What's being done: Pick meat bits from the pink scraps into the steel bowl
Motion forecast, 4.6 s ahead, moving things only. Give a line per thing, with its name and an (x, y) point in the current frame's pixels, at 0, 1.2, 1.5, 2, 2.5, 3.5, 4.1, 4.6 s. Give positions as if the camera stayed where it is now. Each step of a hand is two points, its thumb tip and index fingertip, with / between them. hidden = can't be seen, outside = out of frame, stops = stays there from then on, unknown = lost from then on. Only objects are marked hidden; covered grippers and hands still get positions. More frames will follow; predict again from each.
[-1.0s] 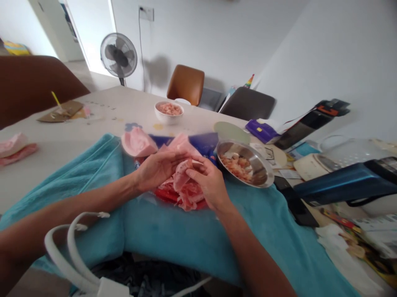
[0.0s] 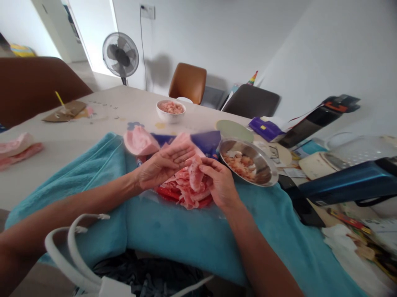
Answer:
pink fleshy scrap with membrane: (196, 174) (195, 177) (195, 176) (194, 176) (207, 170) (210, 165) (192, 162) (188, 162)
left hand: (179, 167)/(189, 145) (179, 151)/(190, 148) (176, 150)/(189, 147) (179, 157)/(185, 144) (179, 150)/(183, 138) (204, 140)/(210, 137) (191, 168)/(196, 159) (188, 164)/(191, 155)
right hand: (198, 164)/(200, 159) (197, 165)/(198, 161) (197, 165)/(198, 160) (197, 167)/(198, 162) (211, 161)/(211, 158) (218, 160)/(219, 154) (209, 159)/(203, 165) (196, 169)/(195, 169)

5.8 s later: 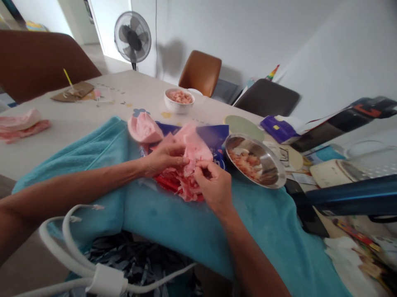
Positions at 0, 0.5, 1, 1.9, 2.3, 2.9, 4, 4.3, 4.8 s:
pink fleshy scrap with membrane: (190, 161) (187, 162) (187, 163) (186, 160) (186, 159) (186, 159) (184, 150) (181, 152) (178, 158)
left hand: (192, 163)/(196, 157) (190, 156)/(193, 156) (189, 156)/(193, 155) (187, 152)/(188, 150) (187, 152)/(188, 149) (186, 153)/(186, 151) (184, 146)/(190, 138) (185, 145)/(191, 143) (185, 152)/(195, 151)
right hand: (197, 167)/(193, 172) (195, 163)/(192, 160) (191, 163)/(191, 161) (190, 205)/(188, 208) (198, 269)/(187, 266) outside/(196, 286) (192, 147)/(184, 147) (190, 152)/(185, 152) (190, 158)/(191, 164)

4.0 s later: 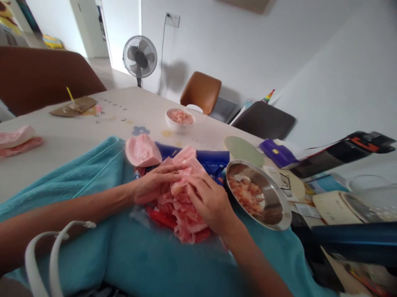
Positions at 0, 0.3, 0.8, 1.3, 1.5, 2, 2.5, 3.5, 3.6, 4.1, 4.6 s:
pink fleshy scrap with membrane: (181, 183) (178, 185) (174, 192) (175, 192) (172, 192) (173, 196) (177, 185) (185, 187) (186, 187) (185, 187) (187, 184)
left hand: (181, 177)/(189, 167) (182, 178)/(190, 174) (182, 188)/(193, 183) (180, 187)/(191, 181) (178, 187)/(190, 181) (179, 192)/(191, 188) (183, 198)/(188, 179) (181, 194)/(184, 187) (181, 194)/(182, 188) (178, 195)/(178, 192) (179, 189)/(189, 183)
right hand: (190, 183)/(181, 181) (187, 186)/(182, 185) (188, 193)/(188, 201) (192, 179)/(193, 192) (183, 198)/(180, 195) (182, 196)/(176, 200) (185, 190)/(183, 194) (197, 187)/(201, 190) (198, 187)/(205, 192) (200, 183)/(204, 190) (185, 188)/(185, 178)

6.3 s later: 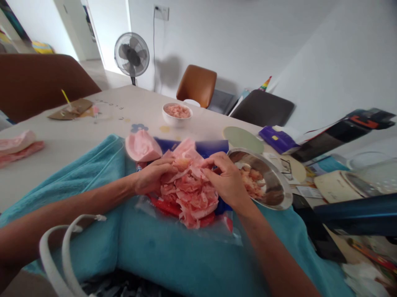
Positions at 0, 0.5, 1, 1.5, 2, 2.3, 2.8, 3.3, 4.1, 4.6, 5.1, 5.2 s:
left hand: (180, 172)/(174, 173) (182, 174)/(182, 175) (181, 176)/(185, 176) (185, 182)/(187, 181) (182, 174)/(184, 170) (181, 172)/(187, 163) (183, 174)/(191, 162) (185, 174)/(193, 167) (186, 178)/(194, 164) (180, 174)/(189, 166) (177, 169)/(181, 164) (178, 171)/(182, 166)
right hand: (204, 167)/(199, 167) (200, 165)/(197, 167) (198, 167)/(191, 166) (190, 172)/(187, 178) (202, 166)/(202, 174) (199, 166)/(196, 167) (188, 170)/(185, 167) (195, 172)/(186, 173) (197, 173)/(199, 178) (200, 170)/(202, 173) (201, 164)/(198, 174) (200, 165)/(196, 168)

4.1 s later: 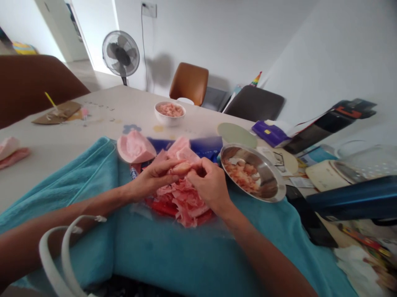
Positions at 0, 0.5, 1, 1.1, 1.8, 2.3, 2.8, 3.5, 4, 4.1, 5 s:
pink fleshy scrap with membrane: (182, 169) (179, 167) (177, 162) (177, 162) (179, 171) (182, 177) (179, 169) (210, 148) (222, 144) (221, 145) (214, 148)
left hand: (181, 177)/(188, 162) (174, 173)/(183, 165) (171, 168)/(175, 163) (172, 170)/(175, 165) (177, 179)/(181, 171) (180, 186)/(182, 184) (176, 174)/(175, 171) (216, 153)/(215, 151) (225, 150)/(230, 140) (225, 149)/(227, 142) (216, 146)/(216, 149)
right hand: (191, 171)/(193, 176) (194, 168)/(197, 171) (195, 162)/(192, 172) (194, 163)/(190, 166) (184, 177)/(178, 171) (182, 183)/(188, 181) (190, 167)/(195, 165) (219, 152)/(218, 150) (232, 142)/(233, 137) (233, 142)/(231, 139) (236, 139)/(227, 145)

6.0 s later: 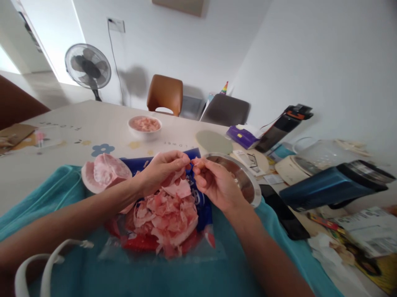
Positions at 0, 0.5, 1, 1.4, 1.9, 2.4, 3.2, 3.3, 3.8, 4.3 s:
pink fleshy scrap with membrane: (181, 170) (183, 172) (181, 170) (179, 171) (181, 171) (183, 171) (177, 172) (177, 172) (176, 173) (172, 173)
left hand: (191, 156)/(188, 165) (197, 170)/(192, 173) (189, 164)/(187, 170) (189, 163)/(187, 168) (192, 163)/(190, 169) (194, 174)/(192, 172) (189, 158)/(189, 165) (189, 159)/(188, 164) (190, 161)/(186, 166) (187, 160)/(184, 167)
right hand: (201, 158)/(197, 167) (199, 157)/(196, 173) (222, 155)/(221, 151) (233, 151)/(230, 159) (197, 165)/(194, 163) (192, 170)/(192, 170) (197, 164)/(200, 164) (196, 165)/(199, 162) (192, 165)/(194, 163) (193, 165)/(194, 163)

